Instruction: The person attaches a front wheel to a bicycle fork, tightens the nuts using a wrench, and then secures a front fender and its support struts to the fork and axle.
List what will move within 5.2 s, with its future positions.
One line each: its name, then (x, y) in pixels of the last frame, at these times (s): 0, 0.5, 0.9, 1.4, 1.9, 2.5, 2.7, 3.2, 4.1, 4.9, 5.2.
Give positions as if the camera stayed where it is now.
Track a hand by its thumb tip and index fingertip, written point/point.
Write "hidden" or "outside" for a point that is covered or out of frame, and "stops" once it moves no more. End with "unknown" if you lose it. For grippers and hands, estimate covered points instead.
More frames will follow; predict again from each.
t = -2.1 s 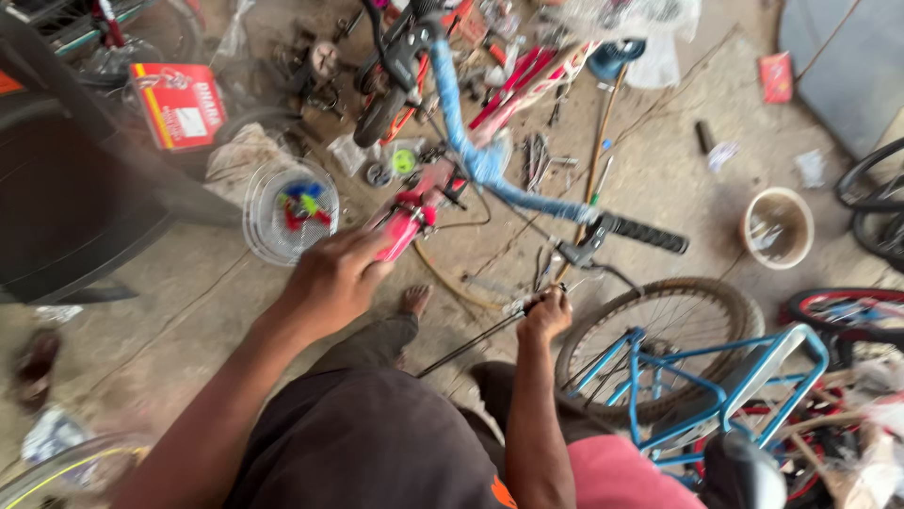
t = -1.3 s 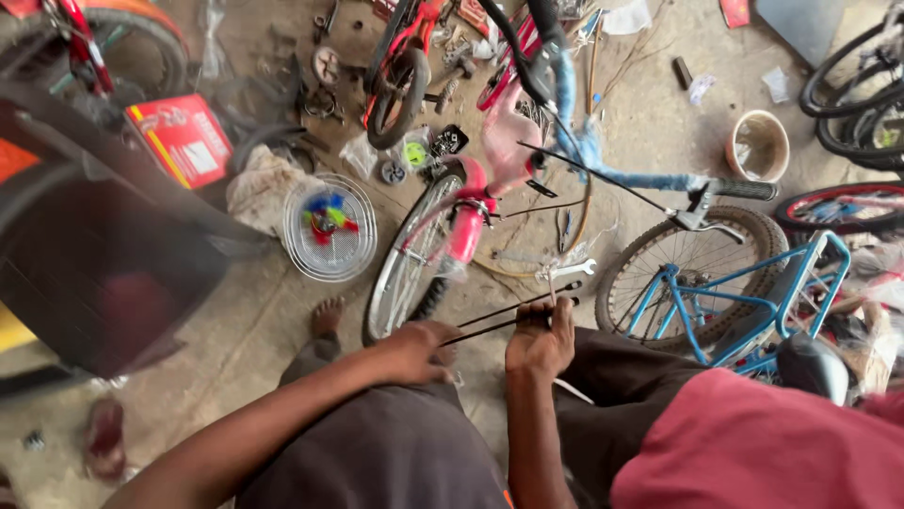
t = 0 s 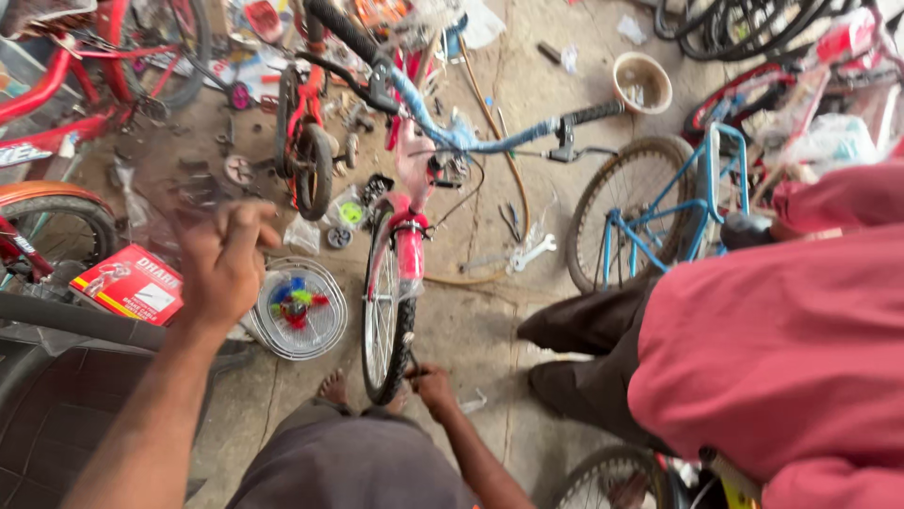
pink bicycle: (407, 212) (416, 199) (428, 177) (420, 183) (419, 167) (391, 226) (391, 226) (403, 234) (395, 213) stops
black U-shaped wire strut: hidden hidden hidden hidden hidden (220, 322) (216, 388) (396, 405) (430, 392) (434, 371) (431, 376)
silver ring wrench: (414, 362) (414, 334) (415, 325) (434, 282) (440, 346) (440, 420) (439, 403) (417, 361) (422, 357) (437, 361) (435, 365)
left hand: (249, 211)/(267, 213) (324, 51)/(334, 27) (373, 29)/(381, 12) (373, 40)/(376, 32) (359, 49)/(372, 29) (223, 312)/(222, 306) (227, 391)/(221, 394) (370, 412)/(382, 398) (363, 347)/(372, 356) (387, 356)/(389, 354) (382, 360)/(385, 359)
right hand: (411, 375)/(404, 371) (398, 357)/(418, 340) (402, 334)/(418, 331) (424, 295)/(436, 289) (431, 355)/(439, 356) (438, 431)/(446, 432) (439, 416)/(448, 417) (397, 387)/(410, 360) (410, 366)/(411, 378) (427, 368)/(428, 376) (423, 368)/(424, 377)

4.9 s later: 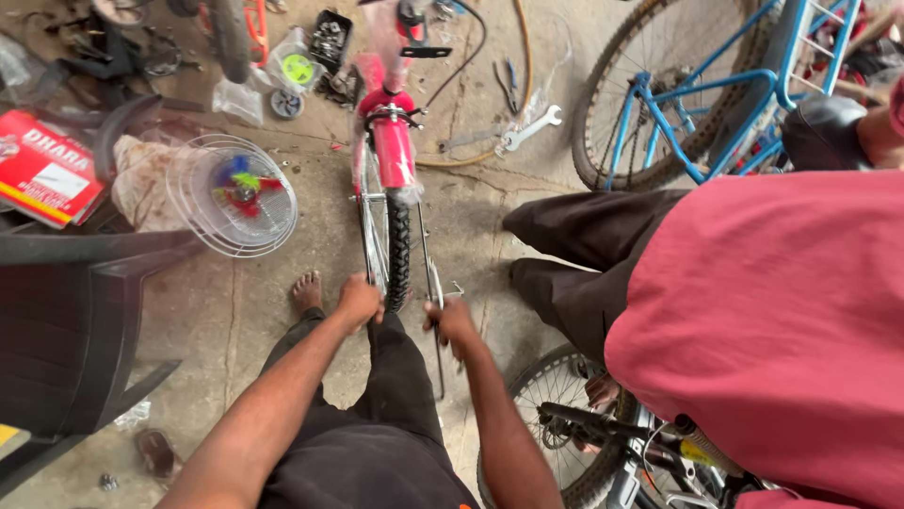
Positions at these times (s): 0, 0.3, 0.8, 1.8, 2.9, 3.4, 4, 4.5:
black U-shaped wire strut: (431, 300) (426, 305) (413, 262) (420, 247) (399, 227) (378, 224) stops
silver ring wrench: (438, 297) (435, 302) (445, 251) (464, 234) (459, 224) (378, 303) (367, 232) (366, 231)
left hand: (377, 290)/(380, 287) (372, 295)/(376, 293) (382, 252)/(384, 240) (397, 246)/(401, 246) (394, 236)/(390, 215) (338, 314)/(334, 314) (342, 299)/(340, 301) (343, 293)/(343, 294)
right hand: (427, 306)/(427, 313) (421, 306)/(422, 315) (429, 245)/(430, 246) (451, 241)/(450, 237) (448, 222)/(446, 226) (372, 298)/(371, 297) (362, 230)/(364, 235) (372, 220)/(364, 226)

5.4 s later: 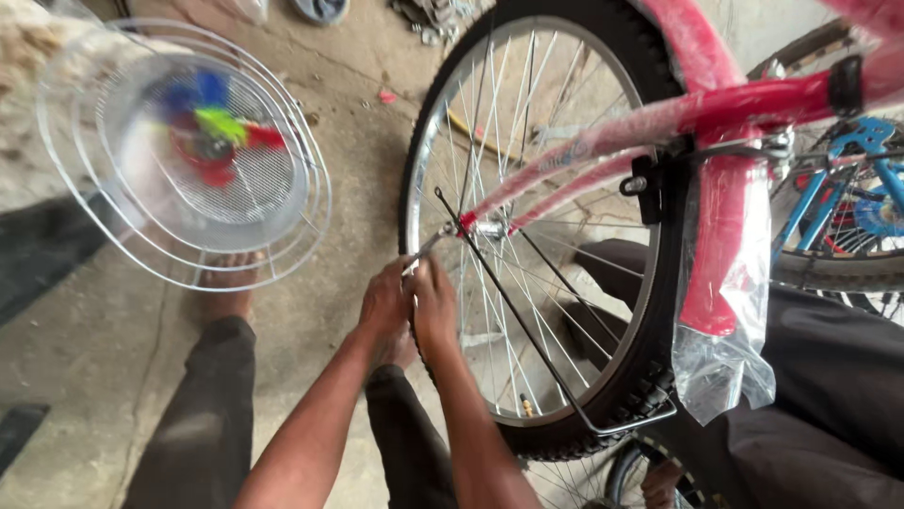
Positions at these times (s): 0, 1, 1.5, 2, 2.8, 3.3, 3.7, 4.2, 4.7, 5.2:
pink bicycle: (657, 141) (614, 158) (623, 146) (616, 152) (580, 168) (570, 183) (562, 187) (569, 191) (571, 199) (581, 201)
silver ring wrench: (428, 249) (409, 283) (407, 188) (425, 189) (410, 229) (423, 172) (434, 99) (417, 182) (406, 194) (416, 184)
small silver axle nut: (451, 229) (442, 234) (435, 209) (439, 209) (447, 208) (465, 192) (464, 190) (464, 187) (454, 191) (456, 184)
left hand: (416, 273)/(408, 261) (435, 320)/(426, 316) (423, 178)/(407, 166) (460, 195)/(440, 153) (442, 227)/(427, 227) (462, 155)/(448, 138) (475, 168)/(462, 128) (444, 182)/(453, 199) (446, 199)/(421, 204) (459, 196)/(446, 191)
right hand: (424, 272)/(427, 257) (606, 336)/(733, 305) (616, 332)/(746, 301) (621, 332)/(744, 299) (673, 431)/(678, 406) (484, 364)/(474, 354) (483, 357)/(470, 354) (483, 349)/(471, 343) (481, 348)/(471, 341) (477, 344)/(465, 339)

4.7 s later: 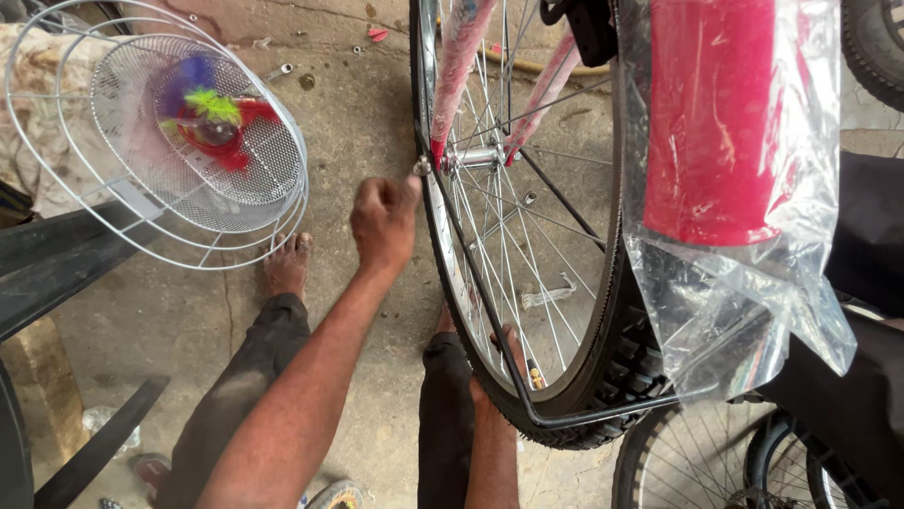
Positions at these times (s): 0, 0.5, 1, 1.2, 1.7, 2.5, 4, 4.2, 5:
pink bicycle: (600, 141) (614, 139) (605, 146) (605, 151) (585, 150) (565, 140) (596, 123) (586, 117) (558, 99)
silver ring wrench: (412, 181) (420, 169) (333, 214) (319, 182) stops
left hand: (416, 178)/(401, 189) (436, 170)/(423, 169) (367, 164)/(398, 155) (365, 178)/(397, 175) (371, 166)/(406, 175) (405, 125)/(402, 153) (406, 153)/(414, 161) (411, 112)/(413, 141) (416, 176)/(422, 190)
right hand: (517, 335)/(505, 328) (513, 331)/(498, 327) (508, 329)/(498, 324) (508, 329)/(498, 326) (504, 332)/(495, 324) (496, 332)/(492, 323) (522, 338)/(509, 331) (519, 341)/(509, 335) (536, 427)/(520, 419)

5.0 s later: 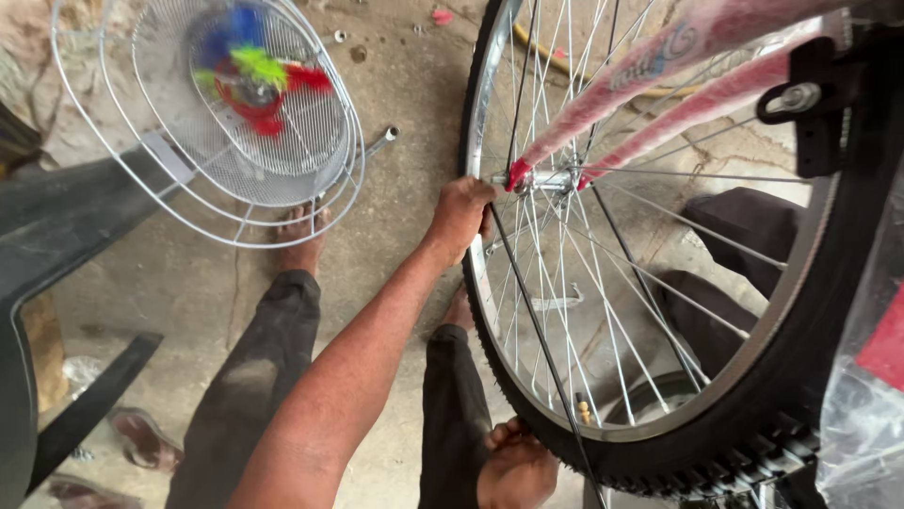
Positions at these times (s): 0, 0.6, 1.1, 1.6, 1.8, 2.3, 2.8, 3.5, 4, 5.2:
black U-shaped wire strut: (537, 332) (504, 271) (527, 290) (510, 283) (513, 285) (512, 282) (517, 276) (527, 267) (531, 266) outside
left hand: (494, 187)/(496, 201) (507, 166)/(504, 186) (498, 174)/(510, 183) (527, 90)/(537, 129) (546, 79)/(535, 129) (515, 70)/(512, 120) (542, 91)/(535, 119) (536, 98)/(531, 136) (538, 103)/(533, 141) (617, 287)/(544, 298)
right hand: (551, 440)/(536, 431) (496, 269)/(524, 241) (509, 325)/(515, 300) (486, 323)/(491, 305) (488, 321)/(494, 304) (486, 325)/(491, 308) (487, 324)/(492, 306) (488, 323)/(495, 305) (482, 322)/(486, 304) (459, 491)/(452, 475)

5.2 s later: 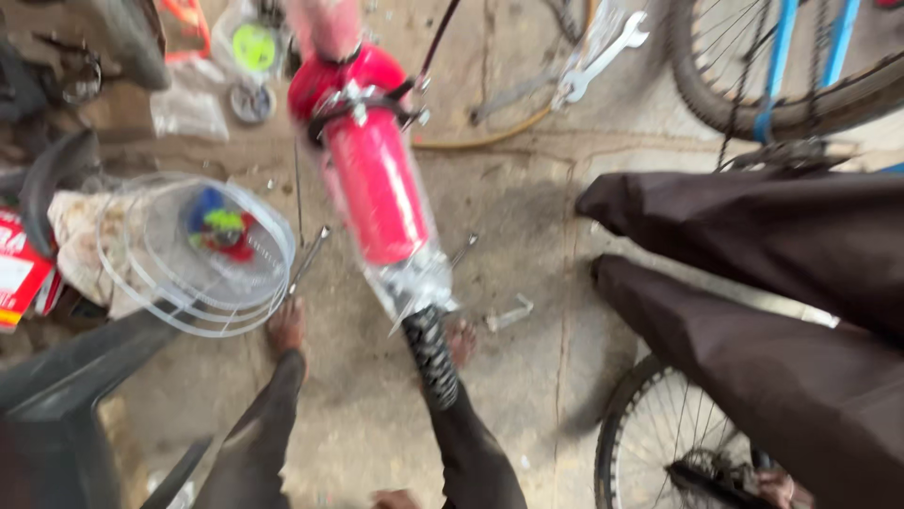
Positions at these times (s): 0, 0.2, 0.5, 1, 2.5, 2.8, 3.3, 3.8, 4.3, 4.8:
black U-shaped wire strut: (437, 267) (474, 265) (474, 265) (474, 265) (363, 263) (358, 247) (352, 259) (362, 315) (373, 332) (352, 316)
left hand: (261, 285)/(238, 306) (311, 274)/(268, 279) (505, 210)/(453, 186) (440, 148)/(451, 123) (288, 115)/(326, 126) (297, 115)/(331, 124) (297, 113)/(322, 120) (301, 122)/(316, 128) stops
right hand: (381, 471)/(381, 462) (485, 393)/(485, 388) (498, 170)/(505, 152) (460, 126)/(438, 122) (367, 279)/(373, 265) (360, 258)/(362, 249) (351, 260)/(360, 267) (358, 304)/(364, 305) (372, 337)/(377, 336) (352, 302)/(357, 298)

